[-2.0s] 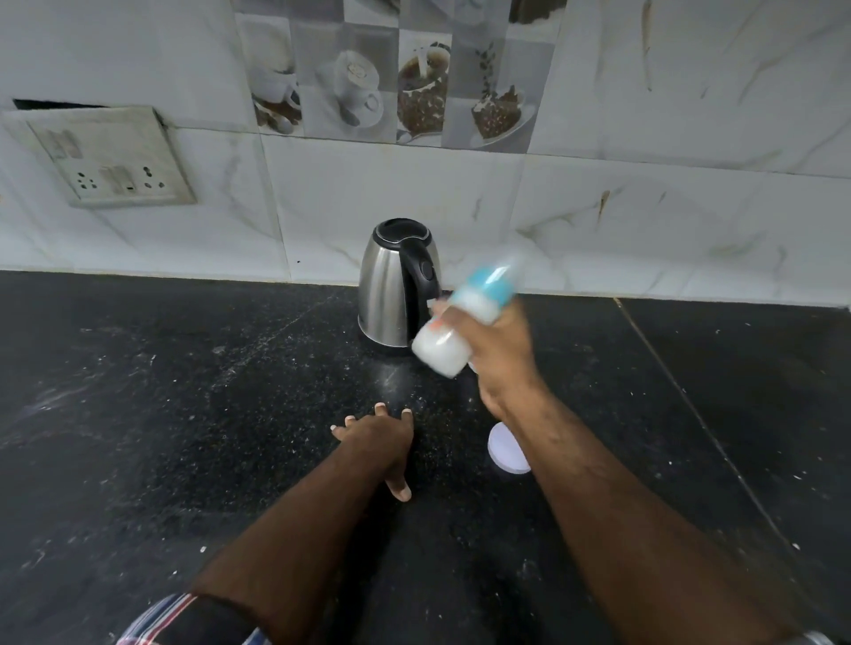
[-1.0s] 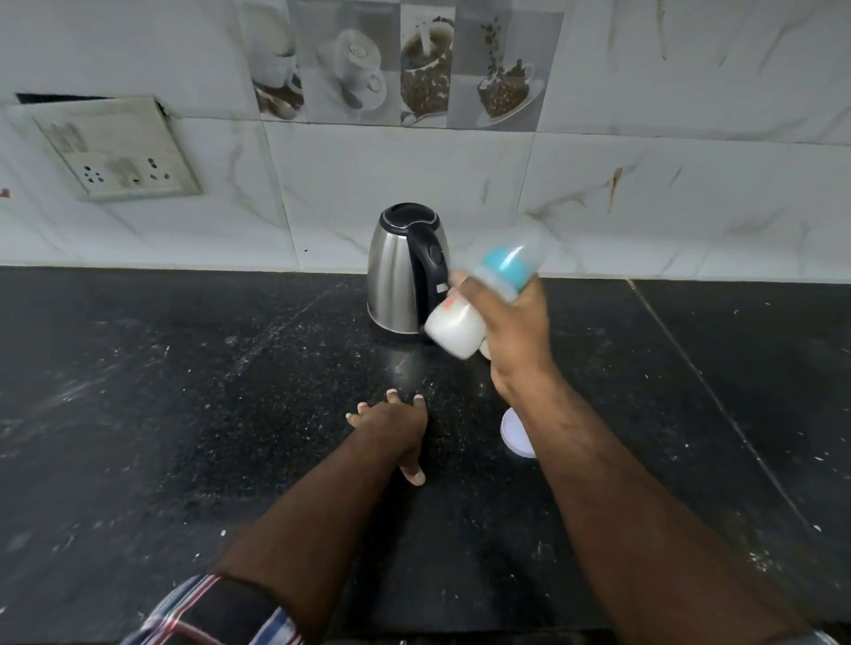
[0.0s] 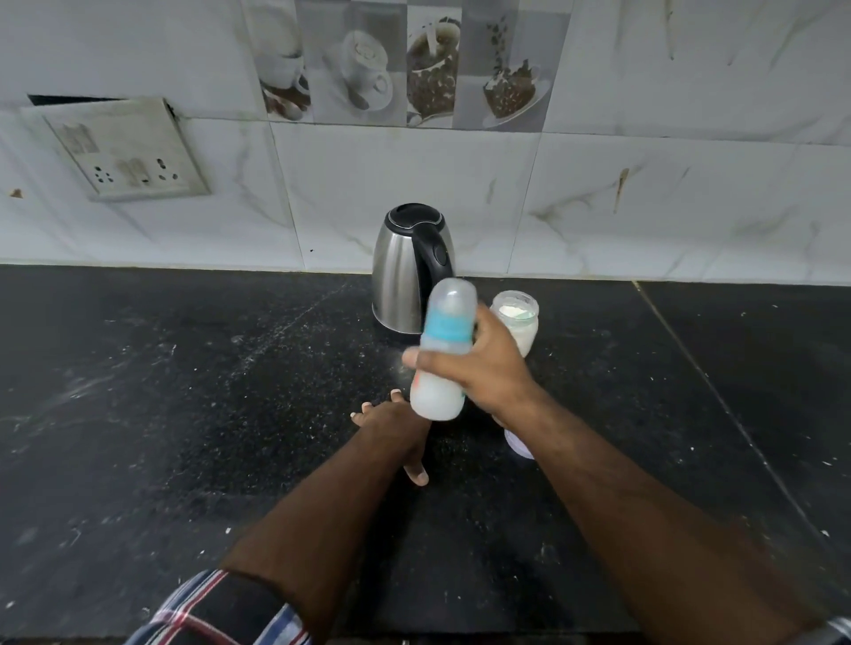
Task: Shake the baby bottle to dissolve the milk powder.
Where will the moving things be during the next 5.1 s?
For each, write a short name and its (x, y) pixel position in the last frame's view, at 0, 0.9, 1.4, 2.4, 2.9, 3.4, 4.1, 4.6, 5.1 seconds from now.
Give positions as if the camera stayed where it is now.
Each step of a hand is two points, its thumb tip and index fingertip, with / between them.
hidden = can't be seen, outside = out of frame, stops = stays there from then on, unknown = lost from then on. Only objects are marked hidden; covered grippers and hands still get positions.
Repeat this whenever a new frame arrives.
baby bottle with blue collar: (444, 350) (468, 366) (464, 338) (453, 344) (464, 327) (491, 306) (453, 349) (452, 346) (473, 323)
right hand: (405, 359)/(434, 317) (455, 339)/(450, 337) (436, 327)/(459, 312) (417, 351)/(457, 309) (427, 326)/(469, 293) (449, 312)/(481, 291) (417, 354)/(453, 314) (415, 342)/(454, 306) (431, 323)/(477, 289)

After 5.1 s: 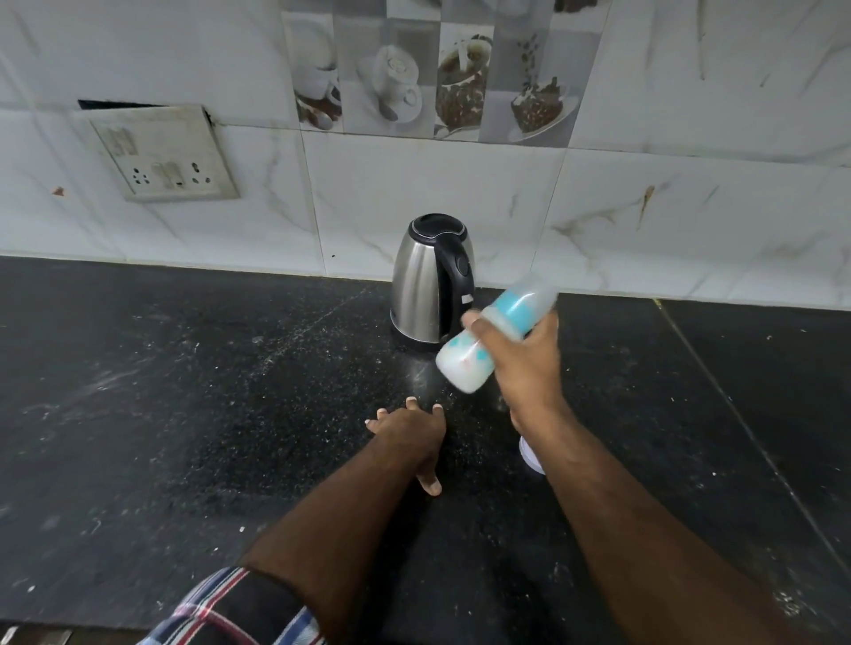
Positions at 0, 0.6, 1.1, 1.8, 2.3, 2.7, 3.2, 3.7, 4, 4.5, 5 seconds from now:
baby bottle with blue collar: (495, 335) (465, 353) (501, 314) (456, 372) (476, 336) (481, 339) (465, 368) (493, 339) (476, 348) (491, 327) (466, 371)
right hand: (452, 333)/(499, 301) (432, 350)/(474, 306) (464, 305)/(505, 287) (421, 376)/(456, 332) (447, 325)/(485, 297) (450, 335)/(485, 301) (439, 362)/(469, 329) (471, 320)/(499, 307) (452, 335)/(481, 312) (487, 296)/(519, 268) (476, 327)/(493, 310)

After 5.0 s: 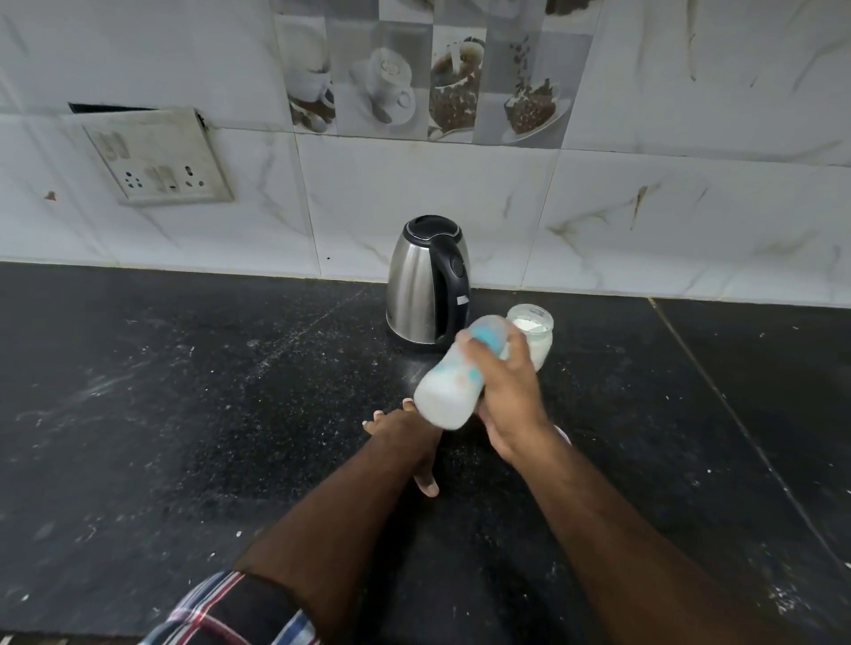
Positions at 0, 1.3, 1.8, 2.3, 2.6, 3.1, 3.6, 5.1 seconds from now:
baby bottle with blue collar: (461, 372) (493, 333) (488, 330) (481, 336) (496, 330) (476, 351) (475, 350) (508, 298)
right hand: (471, 329)/(488, 311) (493, 300)/(514, 288) (484, 297)/(502, 285) (465, 313)/(488, 296) (486, 304)/(503, 295) (459, 333)/(479, 316) (456, 323)/(479, 309) (473, 288)/(506, 275)

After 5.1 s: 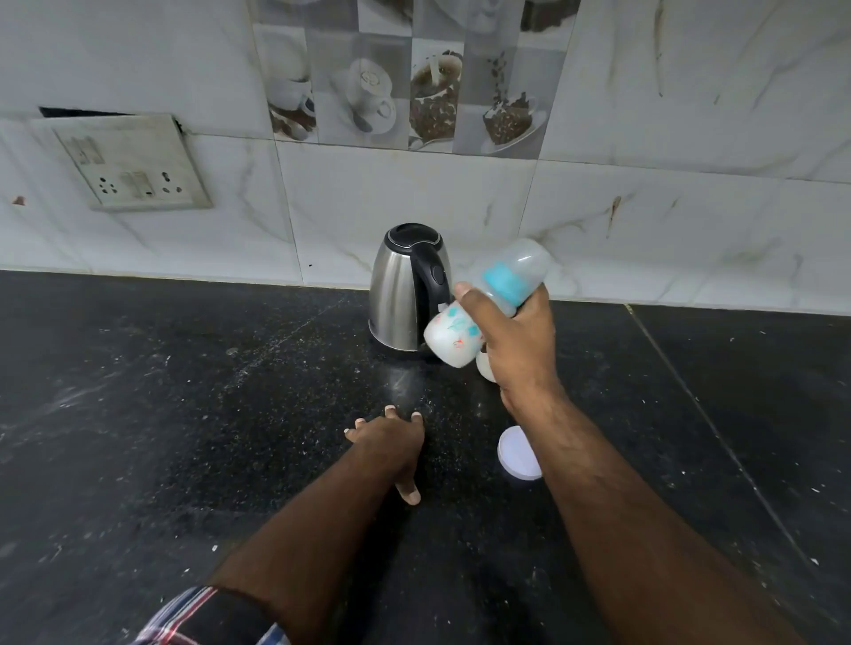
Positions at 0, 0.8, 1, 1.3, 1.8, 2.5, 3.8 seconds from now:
baby bottle with blue collar: (485, 305) (462, 329) (447, 365) (452, 360) (456, 361) (464, 364) (446, 379)
right hand: (451, 295)/(484, 282) (431, 316)/(472, 293) (415, 359)/(451, 321) (419, 362)/(456, 324) (429, 351)/(465, 322) (447, 369)/(476, 331) (468, 399)/(469, 363)

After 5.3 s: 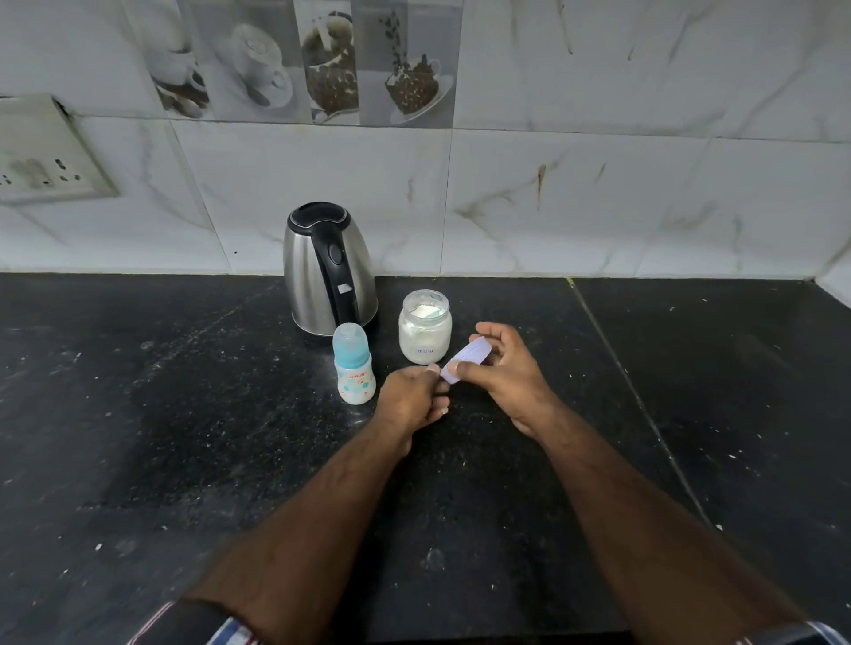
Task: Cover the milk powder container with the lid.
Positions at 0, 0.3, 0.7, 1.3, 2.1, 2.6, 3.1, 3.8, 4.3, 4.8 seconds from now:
glass jar of milk powder: (425, 328) (426, 324) (426, 322) (438, 366) (387, 397) (382, 397) (385, 394) (391, 394) (403, 398) (411, 415)
round lavender lid: (465, 359) (474, 316) (480, 311) (451, 331) (372, 372) (371, 372) (372, 369) (371, 361) (382, 350) (392, 366)
left hand: (434, 368)/(443, 375) (455, 361)/(400, 327) (456, 339)/(402, 310) (465, 385)/(418, 343) (418, 415)/(378, 358) (415, 421)/(379, 354) (418, 416)/(380, 354) (423, 406)/(384, 354) (445, 415)/(410, 358) (446, 429)/(437, 375)
right hand: (448, 369)/(474, 328) (449, 323)/(479, 293) (456, 316)/(481, 286) (443, 360)/(435, 301) (364, 375)/(379, 333) (375, 345)/(402, 336) (393, 379)/(393, 303) (377, 365)/(396, 303) (382, 335)/(412, 348) (390, 345)/(423, 361)

